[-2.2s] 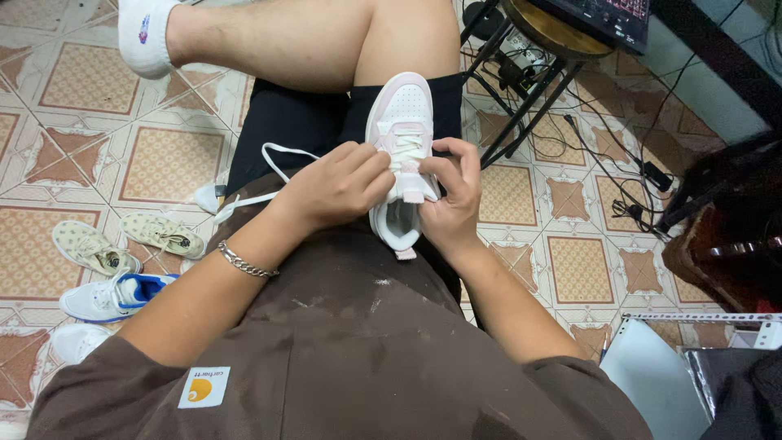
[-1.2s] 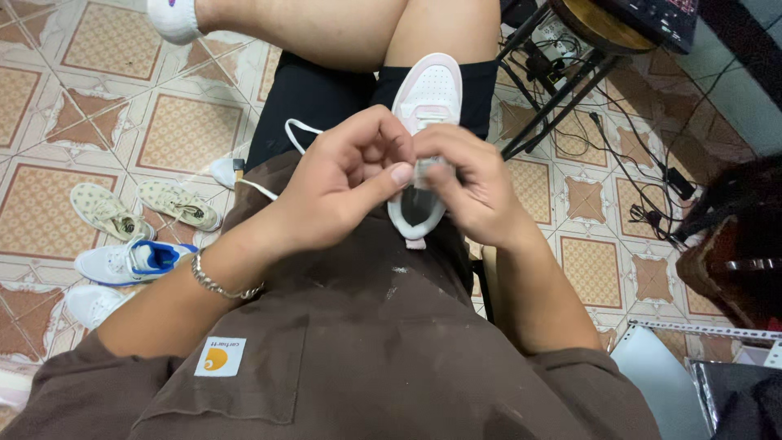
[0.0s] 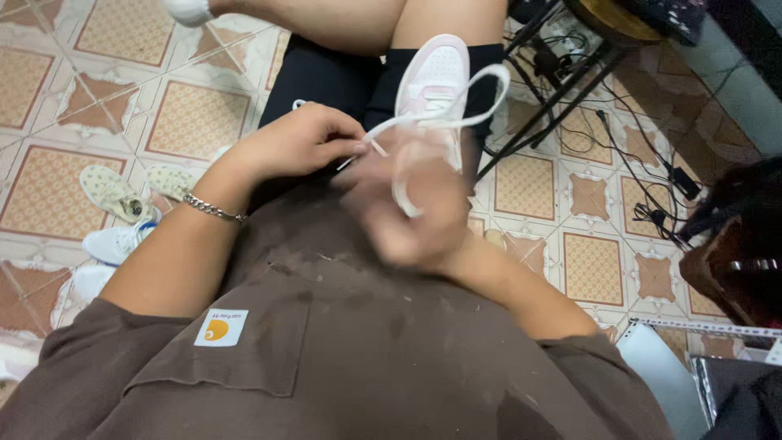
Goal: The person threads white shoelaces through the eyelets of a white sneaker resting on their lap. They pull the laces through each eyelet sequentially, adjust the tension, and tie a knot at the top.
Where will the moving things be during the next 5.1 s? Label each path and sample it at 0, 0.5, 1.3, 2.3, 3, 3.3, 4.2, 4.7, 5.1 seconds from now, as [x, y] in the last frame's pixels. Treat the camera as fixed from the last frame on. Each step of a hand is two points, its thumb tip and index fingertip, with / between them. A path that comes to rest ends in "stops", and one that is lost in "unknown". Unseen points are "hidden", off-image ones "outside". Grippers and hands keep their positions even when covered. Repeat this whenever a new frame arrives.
white and pink sneaker: [435, 112] [428, 129] [420, 114] [413, 126] [420, 124] [426, 123] [425, 116] [425, 125] [421, 129]
white shoelace: [428, 121] [420, 127] [400, 134] [398, 118] [418, 126] [420, 125] [415, 130] [417, 137] [414, 144]
left hand: [365, 149]/[367, 158] [375, 157]/[380, 163] [379, 144]/[384, 158] [395, 125]/[388, 117] [394, 133]/[401, 131] [402, 135]/[407, 133] [414, 153]/[408, 130] [404, 151]/[394, 147] [401, 148]/[391, 145]
right hand: [366, 192]/[340, 183] [270, 328]/[278, 360] [373, 140]/[360, 100] [410, 119]/[424, 115] [422, 146]/[419, 145] [425, 153]/[421, 149] [413, 143]/[415, 147] [415, 156]/[420, 160] [476, 278]/[466, 287]

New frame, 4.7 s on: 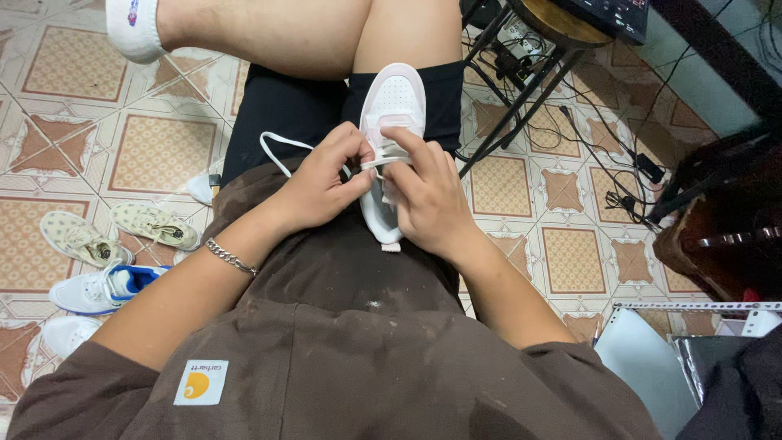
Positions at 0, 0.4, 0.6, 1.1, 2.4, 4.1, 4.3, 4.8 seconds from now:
white shoelace: [386, 156] [382, 166] [378, 171] [381, 153] [378, 156] [341, 162] [366, 164] [393, 141]
left hand: [374, 171]/[365, 168] [371, 169]/[361, 166] [368, 165]/[364, 162] [369, 169]/[352, 162] [337, 145]/[332, 171] outside [204, 108]/[167, 84] [376, 155]/[372, 159]
right hand: [386, 177]/[391, 180] [455, 299]/[447, 307] [534, 377]/[524, 378] [395, 191]/[389, 188] [400, 176]/[396, 180] [413, 172]/[416, 176] [412, 172]/[417, 178] [404, 175]/[415, 178]

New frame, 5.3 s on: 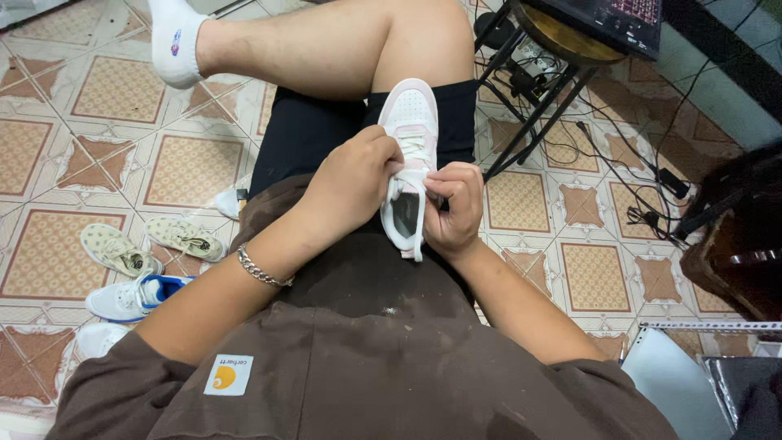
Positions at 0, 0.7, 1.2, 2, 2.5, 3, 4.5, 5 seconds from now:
white shoelace: [409, 154] [406, 153] [404, 154] [407, 162] [410, 159] [409, 158] [517, 177] [429, 128]
left hand: [397, 162]/[393, 167] [392, 162]/[398, 146] [389, 161]/[391, 160] [406, 172]/[402, 171] [408, 164]/[403, 169] [403, 158]/[388, 173] [490, 185]/[466, 190] [394, 85]/[390, 114]
right hand: [420, 181]/[428, 185] [416, 184]/[422, 185] [417, 184]/[416, 187] [409, 197]/[415, 185] [419, 168]/[424, 163] [432, 162]/[433, 171] [741, 220]/[729, 203] [467, 169]/[458, 164]

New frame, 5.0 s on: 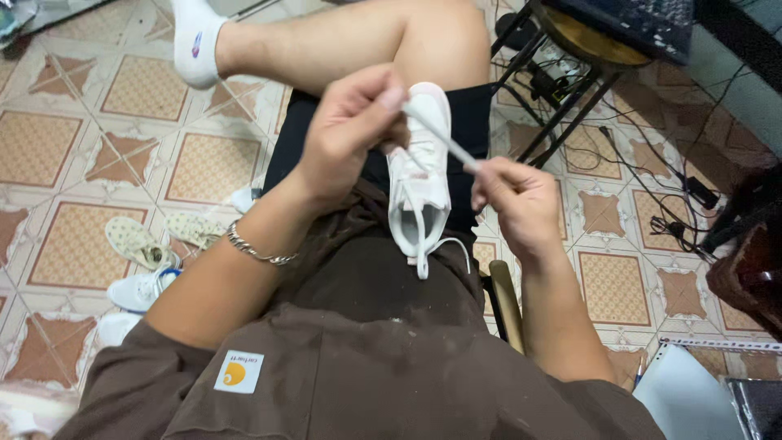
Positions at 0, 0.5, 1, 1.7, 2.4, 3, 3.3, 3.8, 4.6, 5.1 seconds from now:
white and pink sneaker: [419, 169] [425, 170] [422, 169] [423, 170] [422, 166] [419, 176] [419, 179] [423, 174] [417, 165] [402, 166]
white shoelace: [437, 134] [450, 160] [444, 162] [444, 165] [438, 164] [419, 177] [433, 198] [443, 222] [417, 180] [408, 177]
left hand: [399, 92]/[396, 121] [431, 188]/[423, 179] [434, 190]/[427, 185] [434, 185]/[433, 182] [421, 189]/[418, 199] [421, 185]/[439, 144] [415, 185]/[464, 133] [432, 189]/[463, 147] [362, 196]/[380, 198] [386, 184]/[383, 171]
right hand: [476, 175]/[467, 170] [468, 169]/[468, 161] [454, 173]/[461, 166] [449, 177]/[453, 170] [447, 189]/[454, 169] [422, 230]/[422, 232] [422, 313]/[415, 322] [487, 398]/[478, 410] [403, 209]/[405, 196] [391, 205]/[397, 200]

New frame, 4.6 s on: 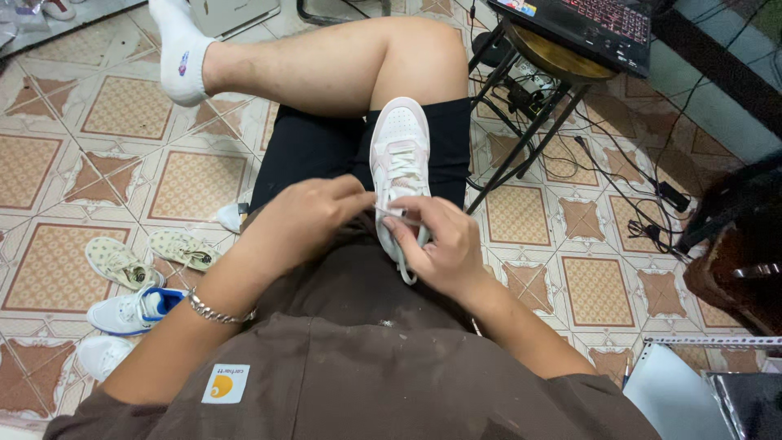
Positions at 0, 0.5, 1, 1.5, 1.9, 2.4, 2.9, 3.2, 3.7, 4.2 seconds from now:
left hand: [349, 206]/[367, 208] [372, 195]/[369, 182] [376, 191]/[371, 179] [376, 196]/[372, 183] [383, 204]/[382, 195] [377, 208]/[365, 208] [380, 210]/[367, 206] [378, 192]/[376, 190] [373, 186]/[395, 163] [374, 221]/[394, 222]
right hand: [389, 217]/[391, 205] [377, 214]/[383, 209] [387, 205]/[384, 204] [388, 202]/[390, 198] [390, 201]/[393, 197] [404, 208]/[405, 216] [532, 246]/[534, 248] [433, 215]/[445, 194] [414, 226]/[427, 224] [396, 285]/[388, 279]

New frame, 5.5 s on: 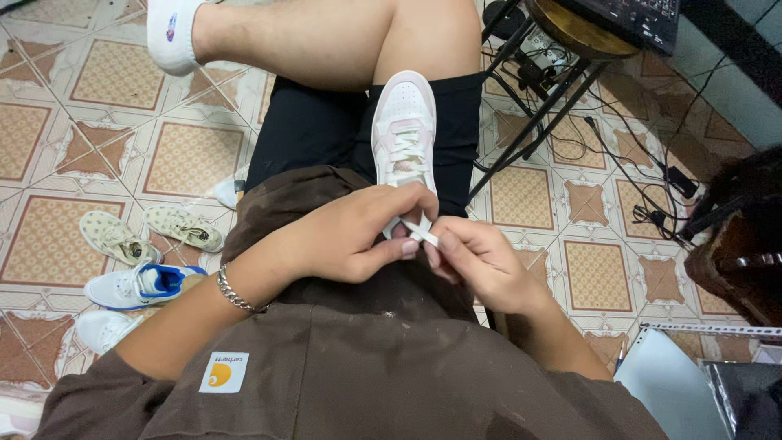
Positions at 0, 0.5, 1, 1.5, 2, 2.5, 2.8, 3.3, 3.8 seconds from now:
white shoelace: [415, 225] [411, 152] [421, 166] [419, 166] [419, 167] [404, 172] [362, 189] [379, 205] [411, 188]
left hand: [420, 245]/[437, 217] [359, 139]/[338, 160] [414, 185]/[410, 183] [417, 185]/[409, 183] [418, 184]/[414, 182] [363, 164]/[354, 178] [184, 192]/[182, 187] [297, 357]/[288, 346] [416, 182]/[413, 175]
right hand: [439, 235]/[429, 268] [565, 199]/[550, 218] [452, 171]/[452, 158] [441, 173]/[446, 170] [430, 179]/[431, 171] [431, 187]/[478, 161] [429, 185]/[472, 152] [430, 186]/[440, 176] [424, 187]/[431, 175]

